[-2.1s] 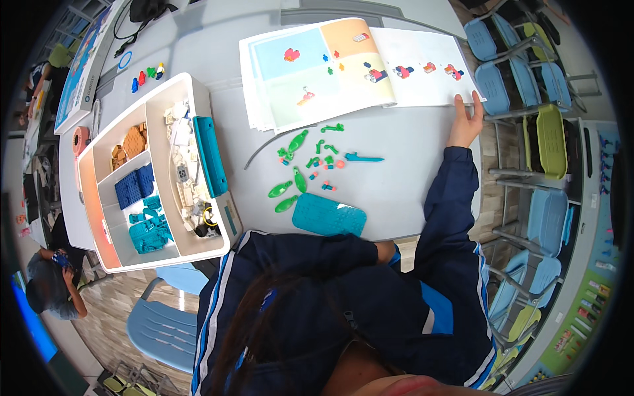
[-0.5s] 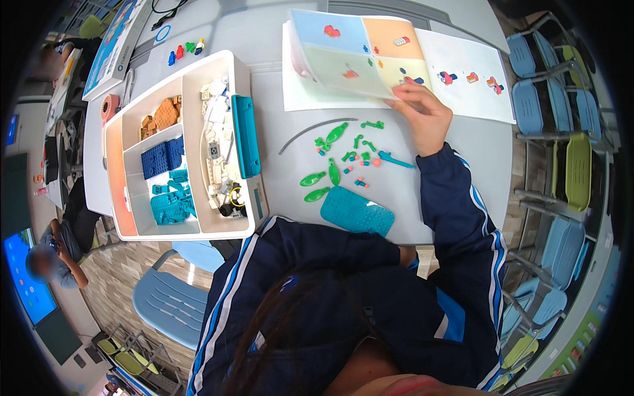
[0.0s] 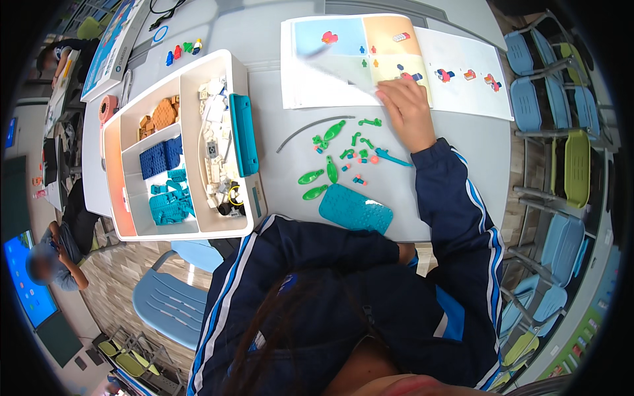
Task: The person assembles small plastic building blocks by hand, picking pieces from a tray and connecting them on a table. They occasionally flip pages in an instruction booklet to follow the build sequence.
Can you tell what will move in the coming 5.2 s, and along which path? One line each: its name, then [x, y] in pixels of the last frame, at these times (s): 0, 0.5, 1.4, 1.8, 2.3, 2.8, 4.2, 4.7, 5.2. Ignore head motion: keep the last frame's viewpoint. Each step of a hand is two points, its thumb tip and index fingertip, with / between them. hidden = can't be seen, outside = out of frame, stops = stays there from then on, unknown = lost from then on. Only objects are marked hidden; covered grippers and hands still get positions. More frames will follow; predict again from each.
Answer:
instruction booklet: [408, 64] [415, 60] [414, 68] [404, 57] [408, 58] [410, 52] [414, 50] [401, 46] [398, 54]
right hand: [378, 100]/[380, 89] [483, 90]/[478, 83] [413, 97]/[463, 80] [398, 85]/[450, 69] [480, 91]/[495, 95] [474, 96]/[496, 92] [376, 108]/[380, 81] [396, 82]/[401, 58] [382, 88]/[385, 65]

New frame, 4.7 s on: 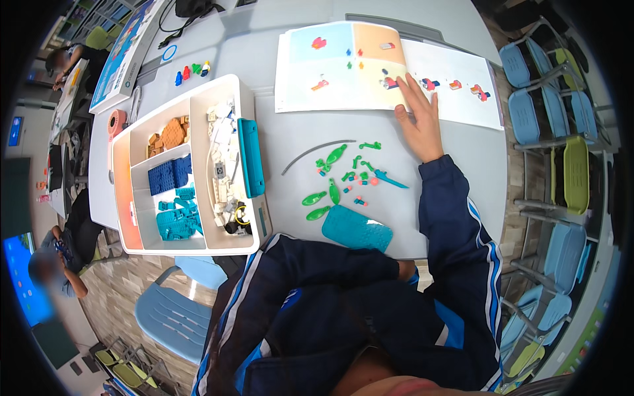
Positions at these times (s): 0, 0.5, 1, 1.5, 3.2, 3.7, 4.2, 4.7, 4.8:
bunch of green building pieces: [339, 176] [339, 176] [339, 176] [339, 176] [335, 165] [330, 163] [312, 186] [313, 187] [307, 187]
left hand: [401, 277]/[403, 270] [400, 279]/[402, 273] [395, 279]/[393, 271] [402, 276]/[401, 267] [333, 191]/[327, 177] [320, 186]/[323, 171] [305, 177]/[319, 159] [296, 169]/[323, 159] [293, 171]/[315, 159]
right hand: [394, 105]/[399, 82] [382, 112]/[384, 89] [379, 101]/[390, 78] [387, 101]/[399, 75] [360, 166]/[345, 155] [352, 166]/[344, 160] [352, 173]/[347, 164] [347, 160]/[331, 158] [361, 160]/[342, 159]

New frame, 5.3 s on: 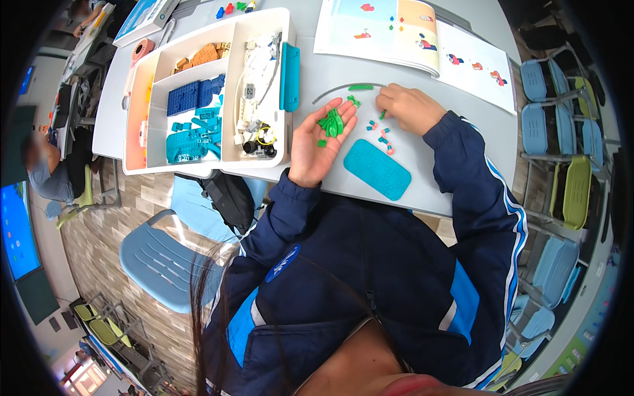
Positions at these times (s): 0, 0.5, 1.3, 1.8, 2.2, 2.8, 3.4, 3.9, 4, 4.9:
bunch of green building pieces: [331, 123] [337, 127] [328, 134] [332, 133] [329, 152] [323, 156] [230, 175] [196, 143] stops
gray flexible tube: [347, 85] [347, 85] [347, 85] [347, 85] [347, 85] [347, 85] [347, 85] [347, 85] [349, 84] [266, 78]
left hand: [323, 109]/[341, 101] [325, 109]/[348, 103] [319, 118]/[338, 110] [319, 116]/[342, 109] [319, 135]/[341, 126] [310, 139]/[331, 128] [217, 138]/[230, 157] [195, 142]/[189, 126] [199, 132]/[188, 113] [272, 115]/[245, 83]
right hand: [394, 112]/[388, 109] [368, 93]/[358, 81] [358, 100]/[352, 94] [338, 114]/[330, 109] [336, 116]/[324, 115] [334, 115]/[328, 112] [409, 88]/[404, 81] [385, 96]/[379, 80] [379, 88]/[376, 78] [388, 97]/[386, 91]

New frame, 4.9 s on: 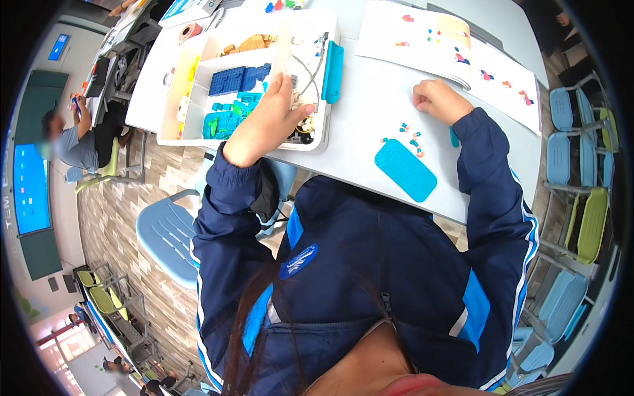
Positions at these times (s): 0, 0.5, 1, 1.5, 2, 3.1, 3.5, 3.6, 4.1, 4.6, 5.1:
bunch of tiny teal and pink pieces: [412, 139] [412, 139] [411, 137] [401, 132] [390, 123] [360, 116] [363, 122] [364, 121] [381, 123] [369, 140] [307, 133]
teal brick separator: [455, 138] [455, 138] [455, 138] [455, 138] [455, 138] [455, 138] [455, 138] [455, 138] [447, 125] [442, 117] [289, 139]
left hand: [312, 105]/[289, 73] [288, 85]/[318, 84] [224, 105]/[218, 96] [377, 125]/[382, 113] [385, 123]/[390, 113] [350, 105]/[364, 97] [356, 109]/[370, 102] [357, 109]/[372, 102] [375, 106]/[387, 108] [359, 117]/[387, 117] [285, 112]/[308, 109]
right hand: [420, 104]/[419, 99] [342, 97]/[331, 88] [423, 158]/[400, 121] [405, 140]/[396, 127] [392, 126]/[389, 118] [386, 131]/[387, 117] [395, 125]/[394, 120] [390, 121]/[389, 114] [403, 116]/[389, 108] [440, 125]/[441, 109] [408, 161]/[410, 131]

